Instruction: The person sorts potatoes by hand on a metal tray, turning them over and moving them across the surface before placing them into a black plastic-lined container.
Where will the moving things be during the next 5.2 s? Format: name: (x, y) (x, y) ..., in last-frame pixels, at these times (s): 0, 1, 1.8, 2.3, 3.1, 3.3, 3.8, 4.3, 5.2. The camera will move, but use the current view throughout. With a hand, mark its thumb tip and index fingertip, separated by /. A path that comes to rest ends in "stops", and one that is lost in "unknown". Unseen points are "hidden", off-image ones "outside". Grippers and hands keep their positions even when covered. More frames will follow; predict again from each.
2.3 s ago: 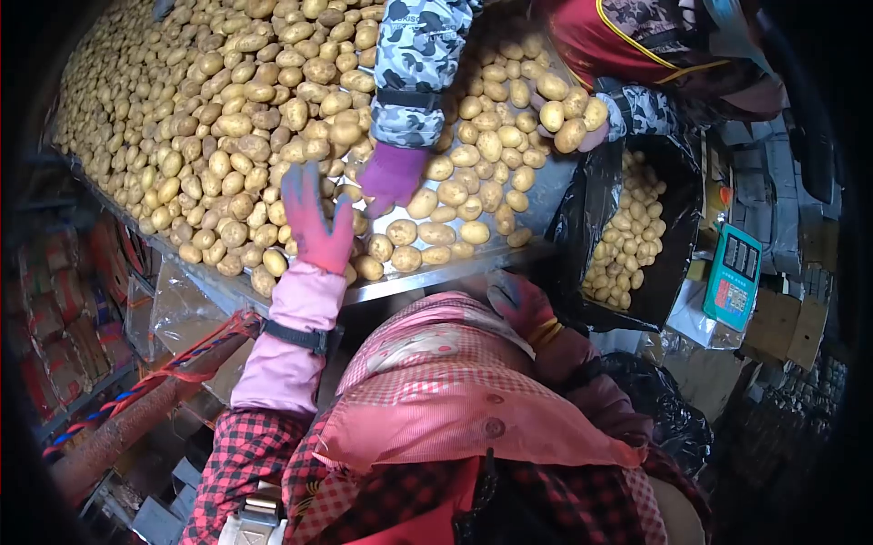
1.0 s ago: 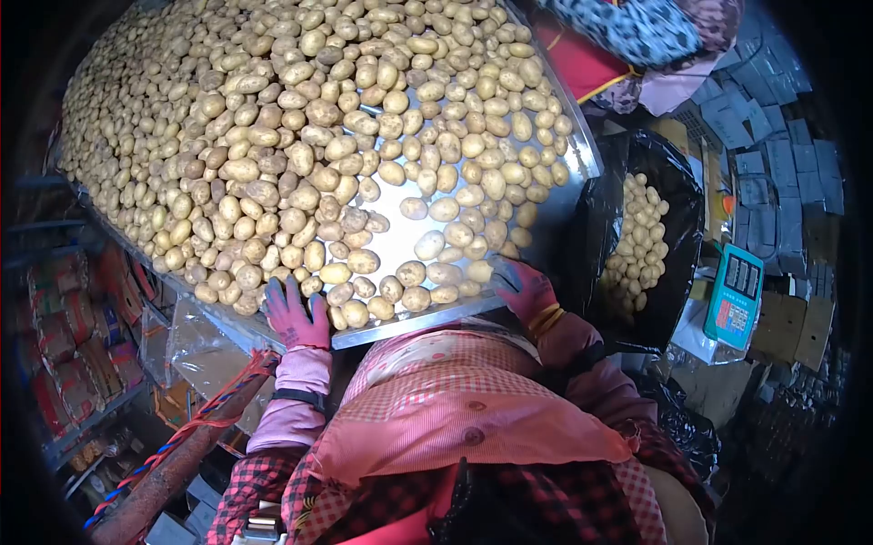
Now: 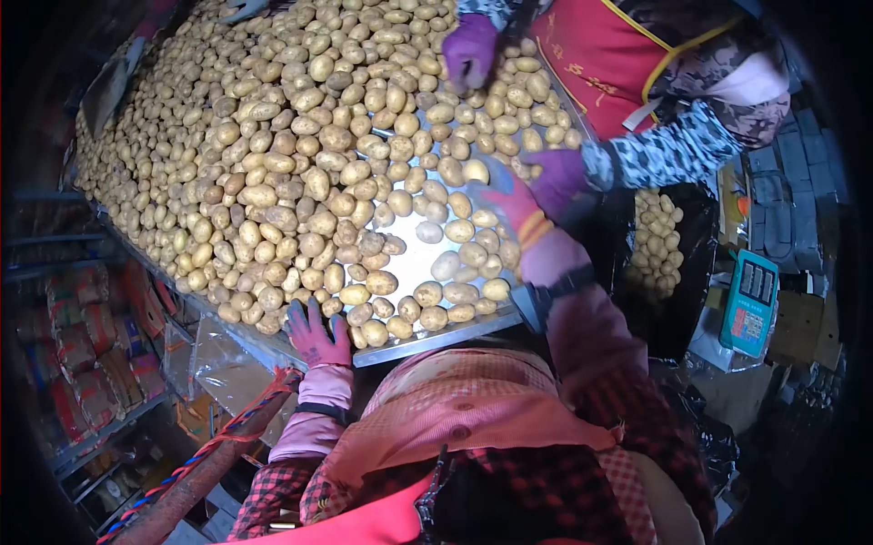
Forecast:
round yellow potato: (477, 192) (626, 339) hidden hidden hidden hidden hidden hidden hidden
left hand: (339, 321)/(310, 300) (337, 320)/(311, 301) (339, 320)/(312, 303) (459, 296)/(441, 270) (453, 296)/(435, 274) stops
right hand: (476, 187)/(477, 159) (621, 338)/(617, 329) (613, 402)/(603, 386) (677, 271)/(688, 256) (631, 336)/(632, 322) (680, 317)/(685, 306) (648, 276)/(663, 271) (659, 280)/(651, 275) (638, 308)/(640, 291)

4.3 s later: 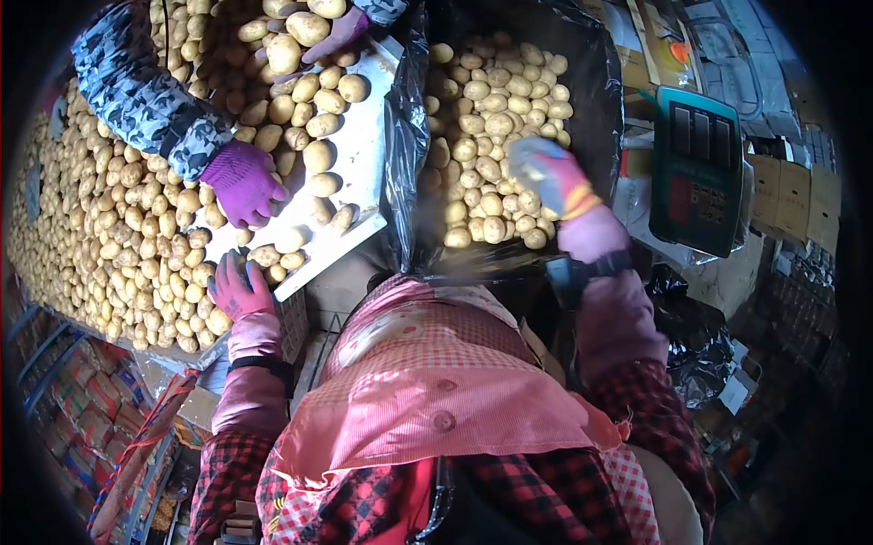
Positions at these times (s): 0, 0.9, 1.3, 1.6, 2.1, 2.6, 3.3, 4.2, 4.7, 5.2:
handful of small potatoes: hidden hidden hidden hidden hidden hidden hidden hidden (419, 212) (386, 238)
left hand: (254, 265)/(232, 252) (251, 267)/(230, 254) (251, 267)/(232, 252) (252, 267)/(232, 252) (251, 267)/(231, 251) (252, 266)/(233, 250) (249, 269)/(231, 253) (246, 262)/(221, 246) (386, 168)/(433, 170) (373, 204)/(403, 188)
right hand: (518, 157)/(508, 153) (519, 198)/(517, 175) (450, 184)/(438, 162) (534, 161)/(521, 125) (566, 143)/(573, 147) (546, 216)/(538, 202) (518, 178)/(504, 151) (529, 130)/(545, 104) (466, 201)/(469, 150) (518, 129)/(543, 106)

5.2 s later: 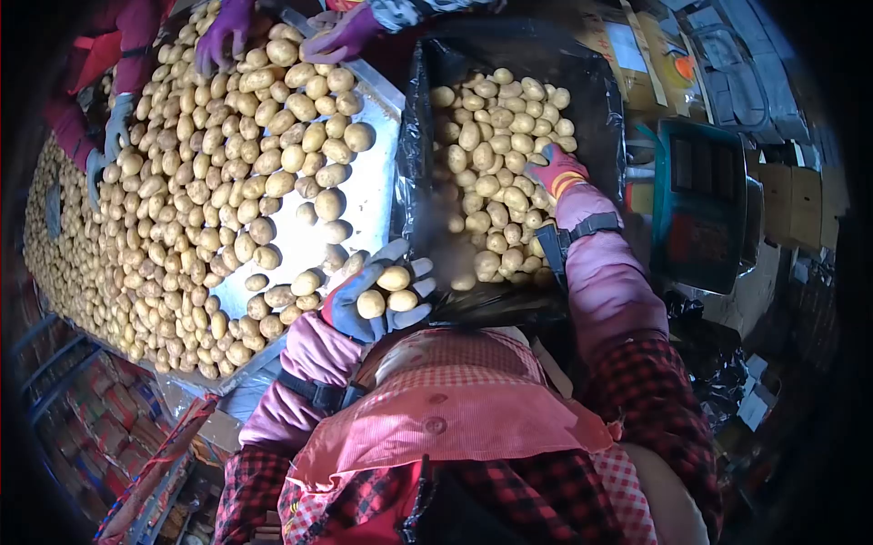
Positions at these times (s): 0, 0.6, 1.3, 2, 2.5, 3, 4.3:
handful of small potatoes: (387, 293) (424, 292) (351, 312) (289, 328) (245, 395) (312, 497) hidden
left hand: (374, 263)/(404, 244) (434, 249)/(466, 253) (321, 275)/(367, 270) (258, 306)/(300, 276) (218, 392)/(222, 364) (306, 499)/(306, 496) (210, 349)/(186, 340)
right hand: (522, 169)/(547, 143) (426, 314)/(420, 272) (485, 224)/(468, 197) (549, 180)/(563, 149) (361, 283)/(351, 250) (314, 401)/(297, 382) (218, 255)/(213, 223)

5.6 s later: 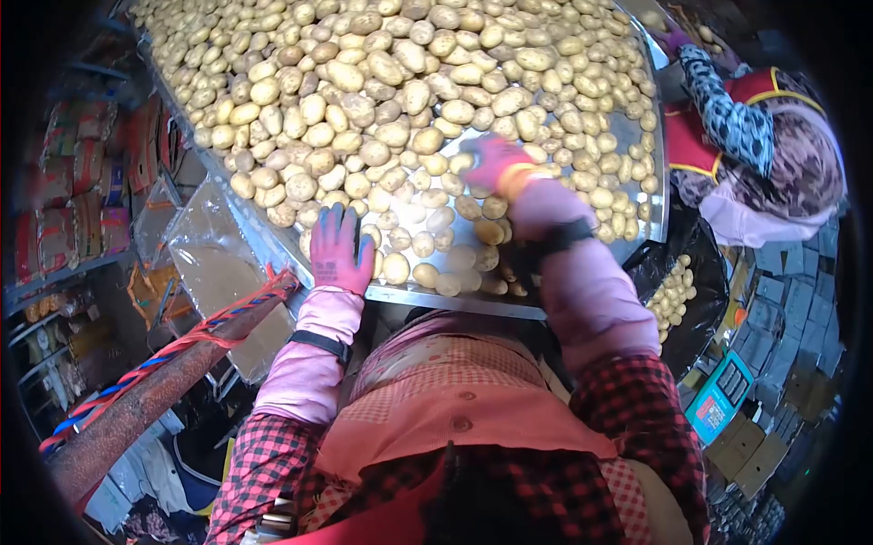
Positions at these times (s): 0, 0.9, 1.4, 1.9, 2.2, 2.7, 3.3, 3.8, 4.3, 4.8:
left hand: (369, 242)/(350, 210) (454, 301)/(476, 259) (414, 227)/(405, 179) (408, 228)/(383, 177) (422, 197)/(401, 146) (411, 235)/(409, 192) (370, 241)/(342, 199) stops
right hand: (463, 173)/(466, 141) (646, 294)/(667, 282) (501, 124)/(520, 86) (550, 126)/(565, 101) (463, 206)/(467, 165) (537, 283)/(534, 256) (590, 114)/(611, 89) (492, 184)/(490, 155) (602, 99)/(609, 88) (581, 77)/(583, 53)

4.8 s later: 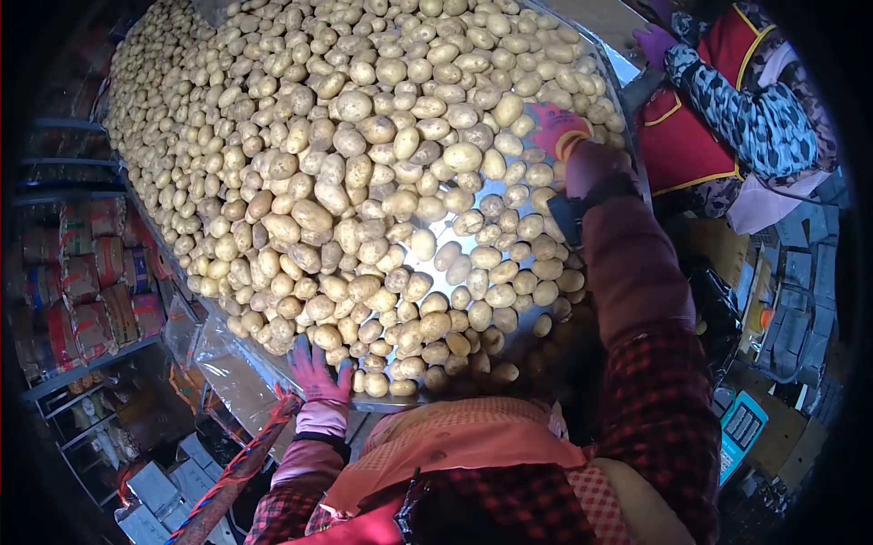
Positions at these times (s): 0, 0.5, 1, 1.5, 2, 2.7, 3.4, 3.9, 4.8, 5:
right hand: (531, 139)/(529, 105) (501, 178)/(500, 134) (572, 362)/(567, 351) (670, 435)/(670, 422) (620, 313)/(640, 289) (600, 251)/(625, 217) (604, 250)/(630, 225) (628, 370)/(624, 345) (405, 357)/(403, 319) (428, 303)/(438, 274)

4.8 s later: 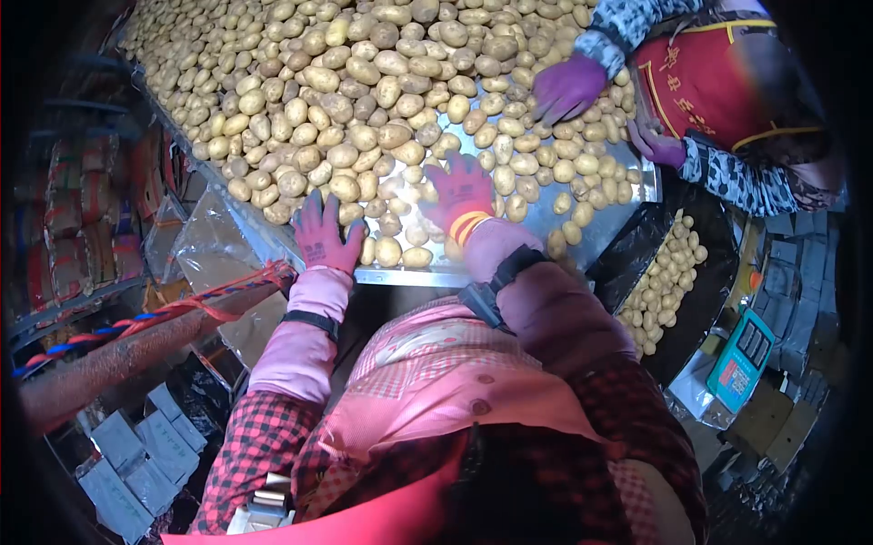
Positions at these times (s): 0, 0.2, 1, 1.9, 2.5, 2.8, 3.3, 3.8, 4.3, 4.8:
left hand: (359, 226)/(332, 194) (357, 226)/(331, 194) (452, 114)/(455, 83) (374, 253)/(367, 219) (409, 197)/(404, 160) (475, 217)/(484, 185) (370, 228)/(352, 194) unknown
right hand: (428, 209)/(432, 166) (461, 147)/(470, 127) (590, 235)/(573, 228) (478, 214)/(471, 181) (539, 243)/(546, 216) (539, 290)/(550, 264) (588, 258)/(607, 240) (629, 178)/(632, 174) (634, 188)/(641, 186) (629, 192)/(631, 188)

